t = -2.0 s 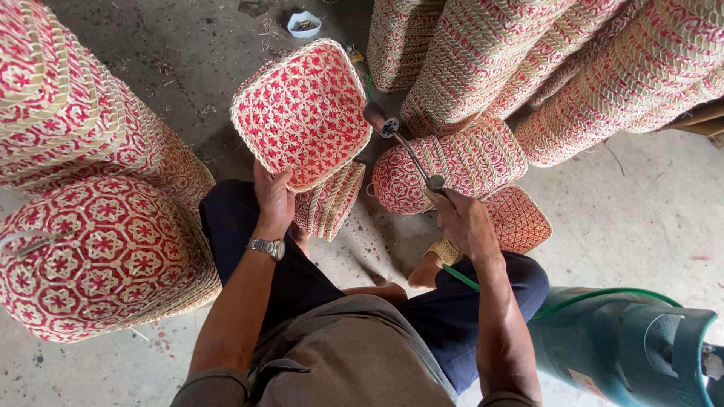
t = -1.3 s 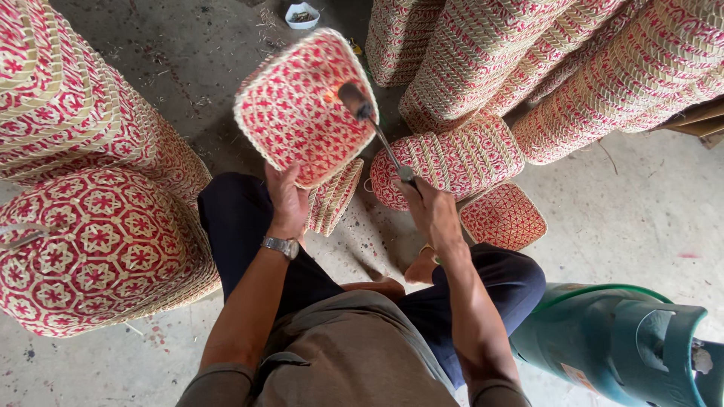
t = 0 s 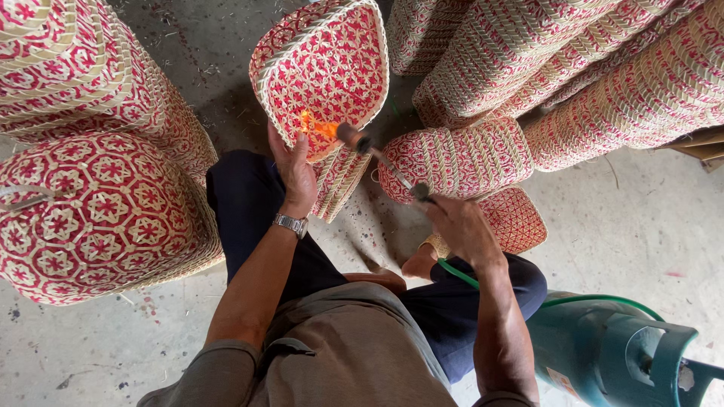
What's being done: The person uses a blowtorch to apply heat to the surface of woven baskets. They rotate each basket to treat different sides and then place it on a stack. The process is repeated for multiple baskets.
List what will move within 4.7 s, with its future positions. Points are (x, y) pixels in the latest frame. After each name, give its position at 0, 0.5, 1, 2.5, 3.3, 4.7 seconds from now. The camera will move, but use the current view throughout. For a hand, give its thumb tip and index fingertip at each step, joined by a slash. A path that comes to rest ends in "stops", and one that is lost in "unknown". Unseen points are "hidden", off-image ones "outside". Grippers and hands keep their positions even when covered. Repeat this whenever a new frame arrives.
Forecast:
gas blowtorch: (396, 173) (369, 159) (398, 185) (446, 159) (451, 148) (430, 164)
red-patterned woven basket: (321, 77) (345, 104) (285, 75) (286, 69) (319, 114) (332, 122)
left hand: (300, 137)/(274, 115) (318, 153)/(321, 145) (294, 130)/(278, 126) (251, 110)/(256, 106) (268, 83)/(252, 61) (318, 123)/(323, 112)
right hand: (426, 207)/(420, 203) (399, 194)/(395, 194) (428, 222)/(426, 214) (465, 199)/(461, 217) (472, 184)/(469, 211) (454, 205)/(445, 200)

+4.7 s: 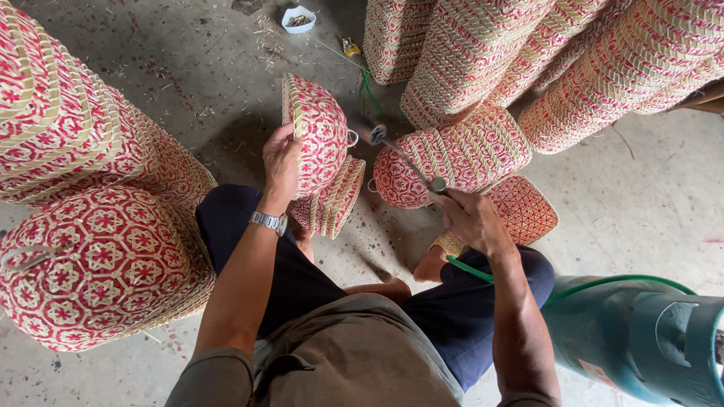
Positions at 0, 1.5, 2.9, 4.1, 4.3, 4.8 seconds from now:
gas blowtorch: (412, 164) (442, 155) (430, 160) (413, 166) (413, 165) (419, 159)
red-patterned woven basket: (313, 136) (279, 121) (274, 95) (278, 106) (277, 103) (279, 97)
left hand: (300, 139)/(304, 127) (190, 129)/(217, 111) (184, 123)/(209, 100) (208, 118)/(222, 102) (206, 116)/(217, 118) (201, 121)/(223, 100)
right hand: (441, 202)/(432, 198) (484, 190)/(476, 201) (463, 196)/(463, 219) (446, 201)/(442, 205) (449, 198)/(445, 207) (450, 195)/(454, 217)

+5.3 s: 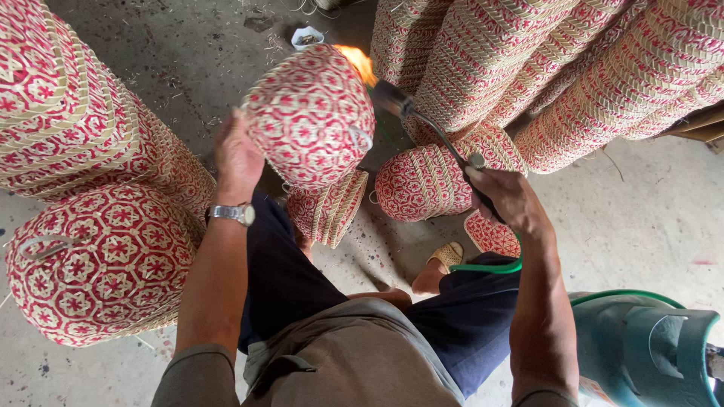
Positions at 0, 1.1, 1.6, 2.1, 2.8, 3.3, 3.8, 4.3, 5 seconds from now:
gas blowtorch: (445, 140) (428, 148) (418, 145) (414, 148) (414, 156) (414, 150) (418, 151) (419, 156) (347, 157)
red-patterned woven basket: (309, 116) (4, 226) (74, 230) (77, 238) (91, 235) (86, 234) (90, 253) stops
red-patterned woven basket: (310, 208) (310, 208) (310, 208) (310, 208) (310, 208) (310, 208) (310, 208) (310, 208) (317, 163)
short stack of nested woven baskets: (340, 209) (340, 209) (340, 209) (340, 209) (340, 209) (340, 209) (340, 209) (340, 209) (341, 176)
left hand: (230, 111)/(247, 105) outside (13, 321)/(7, 291) (29, 262)/outside (60, 242)/outside (35, 247)/outside (8, 284)/outside (331, 200)/(321, 179) (341, 184)/(307, 162)
right hand: (472, 170)/(476, 202) (446, 182)/(446, 201) (437, 179)/(440, 200) (435, 184)/(436, 200) (432, 190)/(435, 209) (434, 185)/(437, 205) (437, 188)/(443, 211) (422, 205)/(430, 210) (341, 188)/(348, 188)

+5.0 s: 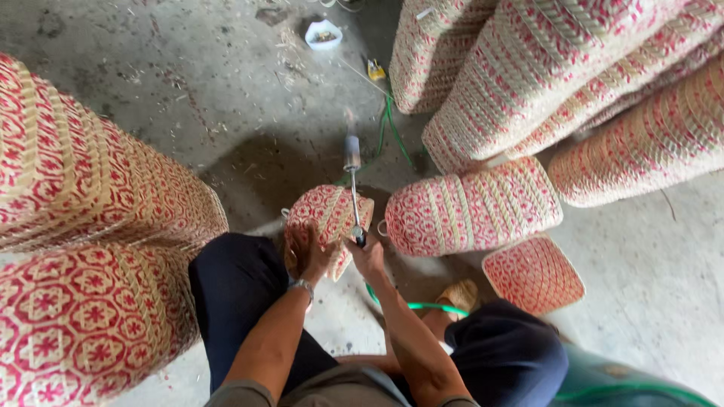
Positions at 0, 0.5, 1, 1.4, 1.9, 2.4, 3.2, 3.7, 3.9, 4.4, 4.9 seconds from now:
gas blowtorch: (355, 201) (350, 189) (343, 198) (337, 206) (350, 215) (414, 223) (417, 254) (429, 240) (441, 230) (429, 233) (393, 226)
red-patterned woven basket: (317, 222) (317, 218) (323, 224) (308, 218) (273, 195) (262, 126) (285, 134) (303, 156) (317, 162) (344, 172) (346, 172)
short stack of nested woven baskets: (345, 230) (346, 221) (352, 229) (344, 236) (333, 256) outside stops
left hand: (345, 233)/(310, 205) (339, 234)/(309, 211) (331, 239)/(306, 211) (312, 222)/(281, 201) (265, 220)/(227, 209) (245, 190)/(232, 169) (252, 201)/(247, 179) (263, 212)/(259, 195) (270, 212)/(270, 192) (293, 216)/(292, 193) (302, 222)/(302, 202)
right hand: (344, 237)/(353, 236) (335, 228)/(344, 212) (332, 233)/(341, 219) (332, 249)/(339, 230) (346, 263)/(356, 239) (417, 277)/(421, 266) (427, 308)/(442, 304) (440, 299)/(449, 290) (448, 290)/(456, 283) (434, 296)/(445, 288) (405, 286)/(415, 268)

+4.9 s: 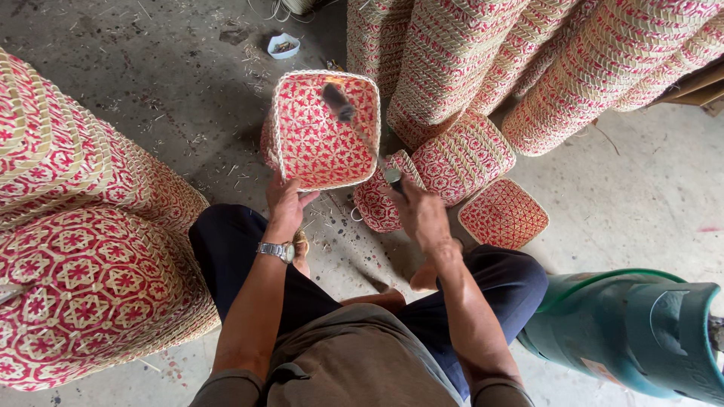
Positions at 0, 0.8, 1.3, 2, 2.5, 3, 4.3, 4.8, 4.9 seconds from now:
gas blowtorch: (369, 147) (432, 108) (386, 133) (357, 190) (356, 188) (330, 179) (353, 168) (384, 177) (384, 168)
red-patterned woven basket: (327, 130) (356, 159) (368, 218) (345, 161) (319, 144) (306, 135) (290, 124) (289, 127) (295, 125)
left hand: (299, 176)/(295, 161) (330, 218)/(330, 210) (315, 212)/(319, 192) (312, 203)/(308, 191) (302, 198)/(298, 183) (297, 197)/(287, 183) (287, 191)/(264, 177) (272, 182)/(252, 167) (274, 177)/(260, 164)
right hand: (388, 190)/(394, 180) (426, 172)/(433, 183) (417, 180)/(434, 188) (388, 253)/(383, 214) (382, 219)/(387, 206) (362, 212)/(366, 202) (370, 205)/(381, 194) (408, 220)/(412, 207) (401, 215)/(409, 205)

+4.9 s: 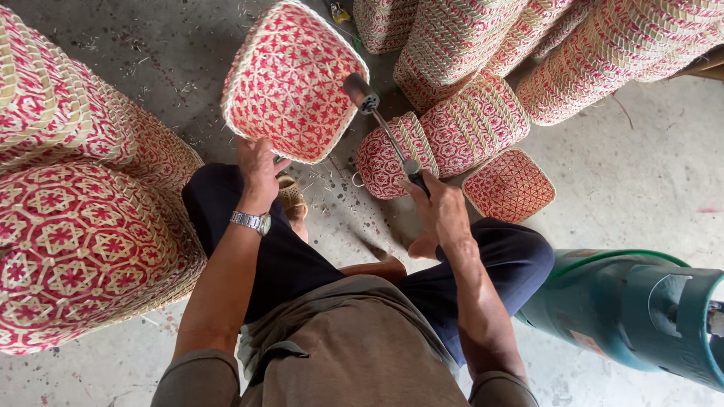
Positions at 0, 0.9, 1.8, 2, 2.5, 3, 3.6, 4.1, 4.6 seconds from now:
gas blowtorch: (390, 136) (403, 142) (437, 154) (419, 146) (421, 150) (416, 155) (408, 147) (404, 135) (430, 122)
red-patterned woven basket: (294, 83) (304, 96) (313, 114) (301, 102) (307, 94) (300, 102) (319, 111) (317, 115) (305, 123)
left hand: (271, 140)/(255, 125) (262, 126)/(255, 108) (259, 115)/(253, 110) (247, 94)/(243, 66) (272, 66)/(278, 28) (301, 93)/(291, 59) (282, 111)/(297, 102) (256, 108)/(295, 114) (236, 104)/(259, 119)
right hand: (406, 187)/(414, 177) (423, 193)/(422, 183) (446, 195)/(449, 210) (451, 199)/(452, 218) (448, 200)/(452, 221) (444, 207)/(439, 205) (440, 199)/(435, 187) (445, 180)/(439, 175) (471, 158)/(474, 179)

